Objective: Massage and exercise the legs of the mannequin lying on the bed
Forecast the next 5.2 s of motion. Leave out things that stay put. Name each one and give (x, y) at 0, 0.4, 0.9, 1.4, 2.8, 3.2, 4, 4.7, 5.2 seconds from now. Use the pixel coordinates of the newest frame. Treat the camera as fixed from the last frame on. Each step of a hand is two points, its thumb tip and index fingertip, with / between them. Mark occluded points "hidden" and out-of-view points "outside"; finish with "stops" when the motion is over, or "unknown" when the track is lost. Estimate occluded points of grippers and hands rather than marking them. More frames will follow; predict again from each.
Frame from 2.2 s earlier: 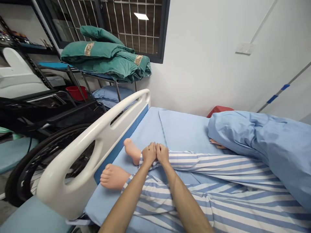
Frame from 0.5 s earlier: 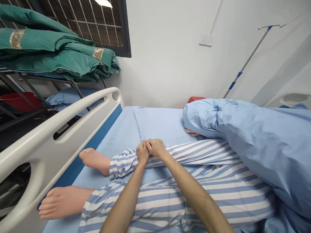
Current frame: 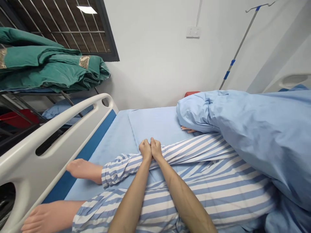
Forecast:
right hand: (151, 138)/(150, 147) (152, 141)/(154, 145) (163, 133)/(163, 141) (169, 136)/(169, 139) (188, 127)/(184, 133) (193, 127)/(191, 131) (202, 124)/(200, 128) (197, 132)/(196, 137) (97, 213)/(104, 219)

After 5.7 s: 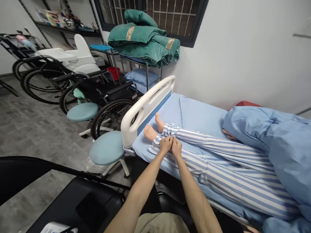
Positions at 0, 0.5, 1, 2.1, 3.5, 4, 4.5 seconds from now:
left hand: (171, 136)/(172, 140) (171, 138)/(171, 142) (181, 140)/(181, 146) (195, 149)/(193, 150) (219, 156)/(216, 163) (223, 164)/(223, 170) (234, 166)/(230, 172)
right hand: (175, 138)/(171, 144) (182, 143)/(179, 149) (187, 141)/(181, 146) (203, 148)/(197, 152) (228, 165)/(220, 169) (237, 165)/(230, 172) (242, 170)/(234, 173)

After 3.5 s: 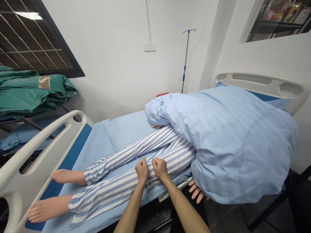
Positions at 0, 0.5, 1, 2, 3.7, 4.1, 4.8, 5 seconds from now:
mannequin leg in striped pajamas: (131, 153) (131, 153) (131, 153) (131, 153) (131, 153) (131, 153) (125, 154) (117, 148)
left hand: (144, 158)/(145, 167) (154, 160)/(156, 165) (157, 155)/(158, 163) (167, 148)/(169, 155) (99, 180)/(101, 182) (97, 181)/(101, 182) unknown
right hand: (153, 159)/(153, 167) (155, 155)/(157, 163) (164, 152)/(164, 158) (171, 147)/(171, 154) (175, 145)/(176, 150) (104, 169)/(104, 164) (91, 175)/(92, 167) (80, 155)/(82, 150)

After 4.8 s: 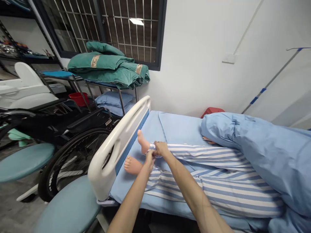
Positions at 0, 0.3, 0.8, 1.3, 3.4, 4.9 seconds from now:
mannequin leg in striped pajamas: (190, 153) (200, 148) (228, 129) (223, 128) (229, 128) (192, 155)
right hand: (156, 153)/(157, 146) (164, 135)/(165, 131) (226, 94)/(224, 94) (214, 101)/(215, 99) (226, 99)/(226, 91) (162, 153)/(163, 149)

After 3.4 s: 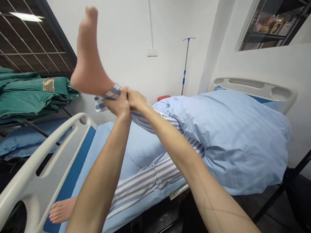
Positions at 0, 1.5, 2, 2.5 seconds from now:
mannequin leg in striped pajamas: (145, 119) (145, 152) (142, 152) (143, 123)
left hand: (124, 90)/(107, 95) (115, 166)/(113, 170) (110, 161)/(106, 168) (120, 99)/(103, 103)
right hand: (121, 99)/(122, 92) (115, 168)/(115, 164) (111, 164)/(111, 162) (118, 110)/(119, 103)

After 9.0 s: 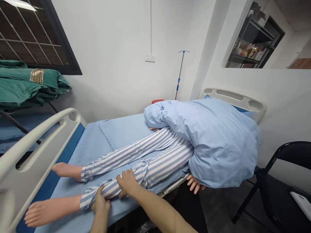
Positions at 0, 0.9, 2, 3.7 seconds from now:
mannequin leg in striped pajamas: (136, 177) (134, 160) (154, 123) (141, 176)
left hand: (105, 182)/(93, 194) (99, 156)/(90, 162) unknown
right hand: (117, 196)/(119, 175) (112, 175)/(118, 154) (144, 123)/(149, 109) unknown

